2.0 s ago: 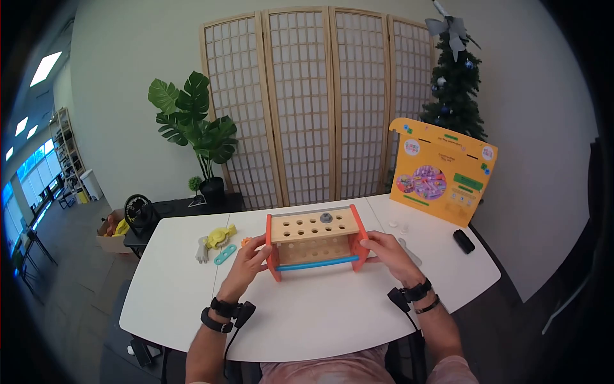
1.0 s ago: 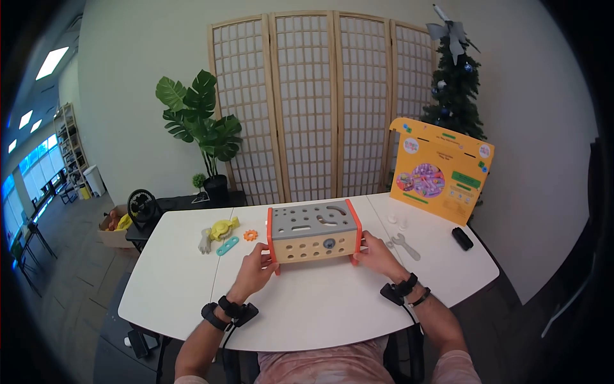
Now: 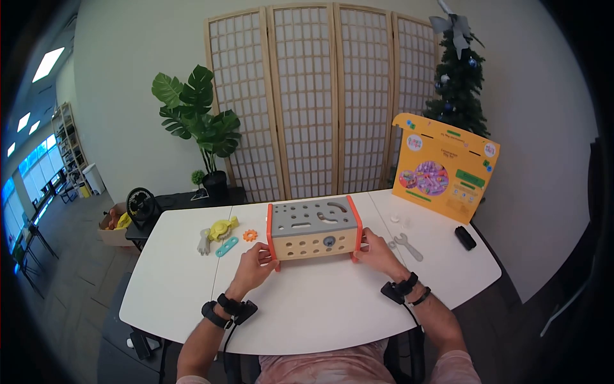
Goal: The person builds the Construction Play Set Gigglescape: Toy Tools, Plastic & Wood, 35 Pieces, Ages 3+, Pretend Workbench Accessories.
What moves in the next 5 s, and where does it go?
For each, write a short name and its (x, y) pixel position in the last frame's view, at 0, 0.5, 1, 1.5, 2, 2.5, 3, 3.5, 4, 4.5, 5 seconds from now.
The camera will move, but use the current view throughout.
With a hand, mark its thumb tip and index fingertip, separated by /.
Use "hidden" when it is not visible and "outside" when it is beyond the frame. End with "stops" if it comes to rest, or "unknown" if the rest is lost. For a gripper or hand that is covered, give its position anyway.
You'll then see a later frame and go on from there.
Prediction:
orange toy gear: (250, 235) (250, 235) (250, 235) (250, 235) (253, 237) (252, 243) (254, 249) (301, 244) stops
white toy bolt: (406, 224) (406, 224) (406, 224) (406, 224) (411, 220) (393, 228) (376, 245) (311, 259) (307, 253) stops
left hand: (277, 259)/(271, 249) (277, 259)/(270, 248) (270, 257)/(268, 242) (247, 242)/(244, 229) (253, 239)/(253, 231) (252, 245)/(247, 236) (250, 248)/(247, 243) (298, 247)/(292, 238) (298, 243)/(296, 236) (287, 232)/(293, 217) (287, 231)/(292, 216)
right hand: (355, 249)/(356, 236) (356, 249)/(356, 236) (361, 247)/(359, 231) (412, 218)/(414, 207) (410, 208)/(410, 206) (394, 230)/(394, 225) (379, 252)/(373, 243) (314, 266)/(307, 259) (308, 257)/(303, 250) (304, 253)/(299, 246) (305, 251)/(305, 245)

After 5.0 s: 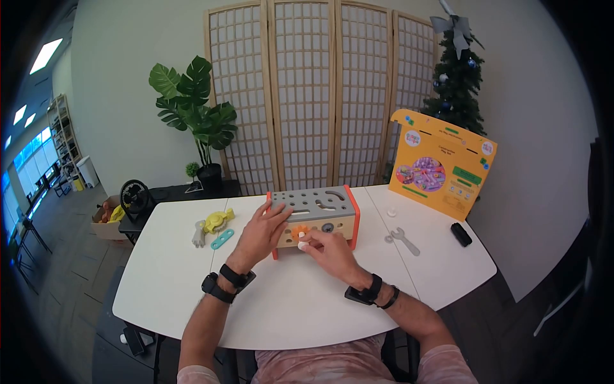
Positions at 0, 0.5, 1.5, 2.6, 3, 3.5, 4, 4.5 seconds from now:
left hand: (285, 223)/(290, 208) (285, 223)/(290, 208) (284, 222)/(290, 207) (283, 221)/(290, 207) (283, 221)/(290, 207) (284, 221)/(291, 207) (283, 222)/(290, 206) (249, 209)/(253, 190)
right hand: (303, 243)/(304, 238) (305, 242)/(305, 238) (305, 234)/(310, 208) (308, 248)/(306, 228) (319, 248)/(325, 246) (314, 249)/(307, 226) (322, 250)/(332, 251) (344, 250)/(353, 252)

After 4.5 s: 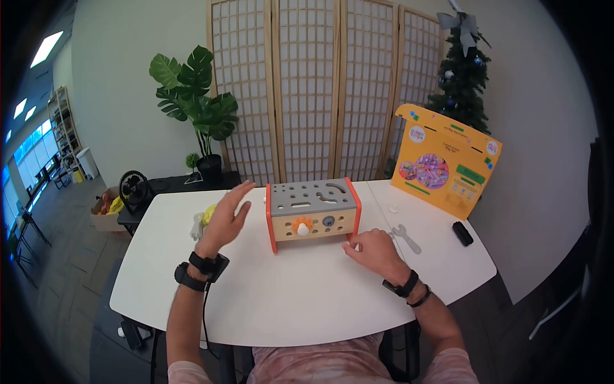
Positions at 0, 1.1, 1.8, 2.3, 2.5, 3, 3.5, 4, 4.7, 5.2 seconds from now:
white toy bolt: (393, 209) (393, 209) (381, 193) (373, 182) (350, 190) (345, 193) stops
left hand: (248, 202)/(253, 182) (204, 222)/(197, 215) (270, 214)/(272, 192) (277, 215)/(279, 199) (276, 215)/(279, 198) unknown
right hand: (345, 246)/(354, 249) (385, 243)/(391, 247) (396, 216)/(391, 212) (370, 185)/(372, 177) (350, 190)/(349, 182) (344, 193)/(345, 187) (339, 195)/(350, 193) (343, 191)/(353, 193) (338, 193)/(352, 192) (344, 190)/(347, 190)

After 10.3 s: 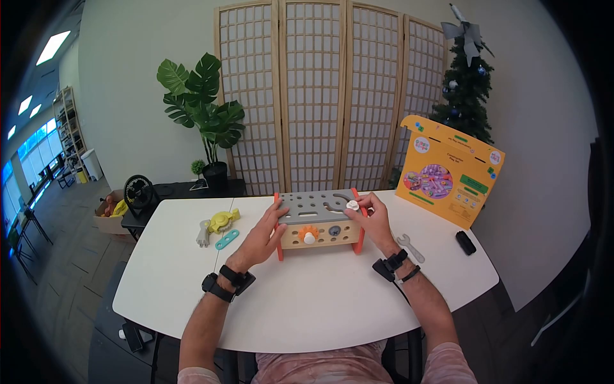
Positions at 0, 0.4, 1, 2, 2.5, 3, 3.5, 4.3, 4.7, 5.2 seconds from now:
yellow and gray toy saw: (219, 224) (219, 224) (219, 224) (219, 222) (260, 176) (295, 179) (297, 185) (307, 185) stops
right hand: (346, 210)/(358, 205) (346, 210)/(358, 205) (346, 211)/(361, 203) (381, 287)/(381, 274) (382, 288)/(380, 276) (383, 288)/(380, 276) (383, 288)/(380, 276) (379, 290)/(380, 275) stops

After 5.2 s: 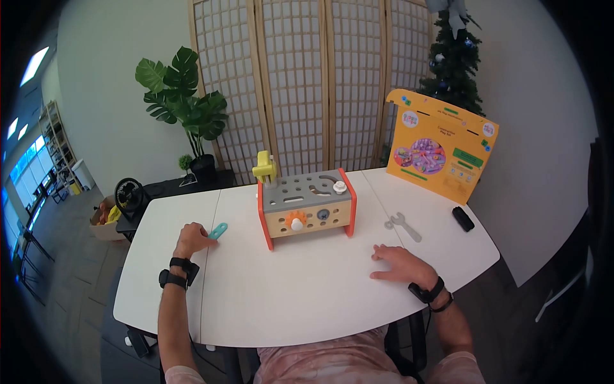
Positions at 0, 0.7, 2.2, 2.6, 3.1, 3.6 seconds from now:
teal strip with holes: (217, 232) (254, 201) (289, 205) stops
left hand: (213, 241)/(204, 236) (244, 212)/(244, 201) (277, 211)/(277, 201) stops
right hand: (374, 275)/(377, 258) (373, 271)/(377, 258) (352, 196)/(349, 192) (334, 186)/(338, 179) (311, 211)/(310, 198) (315, 213)/(310, 194)

